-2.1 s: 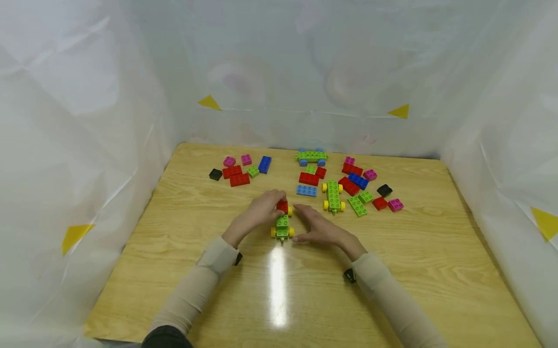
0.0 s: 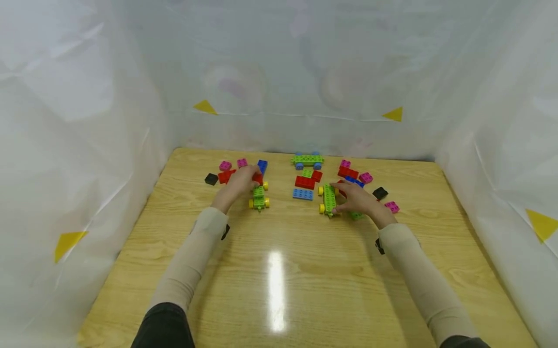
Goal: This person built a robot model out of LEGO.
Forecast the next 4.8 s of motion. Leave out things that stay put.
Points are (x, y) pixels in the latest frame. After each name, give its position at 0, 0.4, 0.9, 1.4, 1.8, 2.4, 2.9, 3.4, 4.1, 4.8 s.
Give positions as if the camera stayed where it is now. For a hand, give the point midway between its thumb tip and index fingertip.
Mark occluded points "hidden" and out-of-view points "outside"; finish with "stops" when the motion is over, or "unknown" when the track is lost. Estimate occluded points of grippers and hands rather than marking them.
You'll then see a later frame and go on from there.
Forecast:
green LEGO car base with yellow wheels: (330, 200) (329, 206) (323, 216) (323, 217) (319, 221) (316, 227) (314, 231) stops
left hand: (263, 179) (263, 179) (263, 179) (286, 188) (311, 217) (312, 224) (312, 230) unknown
right hand: (333, 198) (333, 203) (328, 214) (326, 217) (323, 221) (320, 227) (318, 231) unknown

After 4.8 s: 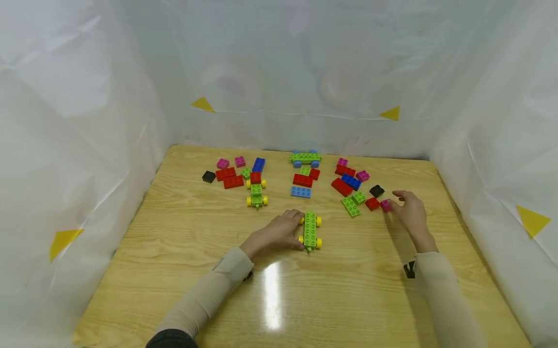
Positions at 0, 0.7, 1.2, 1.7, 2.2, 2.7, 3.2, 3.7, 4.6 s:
pink square LEGO brick: (386, 205) (387, 204) (386, 201) (353, 206) (328, 218) (315, 221) (311, 221) stops
right hand: (394, 197) (390, 206) (388, 201) (357, 207) (331, 218) (317, 223) (314, 222) stops

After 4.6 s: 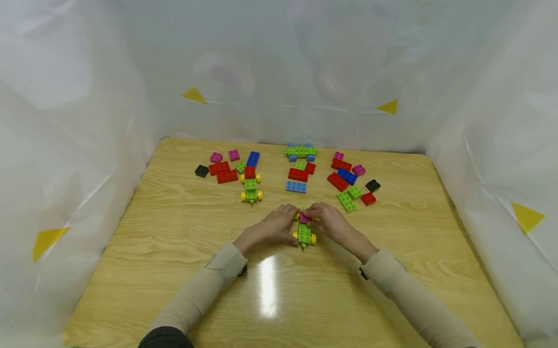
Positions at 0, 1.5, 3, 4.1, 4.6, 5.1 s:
lime green rectangular LEGO brick: (346, 201) hidden (341, 208) (310, 223) stops
right hand: (308, 219) (329, 204) (340, 208) (311, 224) stops

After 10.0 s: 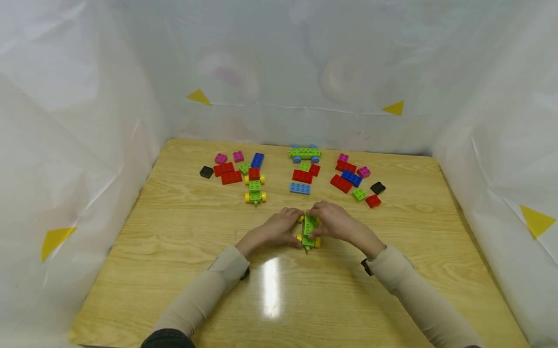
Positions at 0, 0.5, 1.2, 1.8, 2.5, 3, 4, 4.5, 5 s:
red square LEGO brick: (373, 201) (373, 201) (373, 201) (373, 201) (374, 201) (374, 202) (375, 201) (352, 201) (321, 218)
right hand: (310, 227) (311, 227) (310, 226) (319, 216) (358, 203) (376, 204) (377, 200) (354, 203) (322, 220)

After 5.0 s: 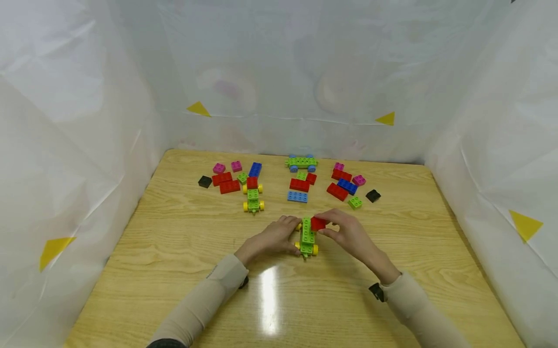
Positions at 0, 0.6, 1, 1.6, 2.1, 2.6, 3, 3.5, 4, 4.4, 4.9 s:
right hand: (319, 226) (314, 226) (312, 224) stops

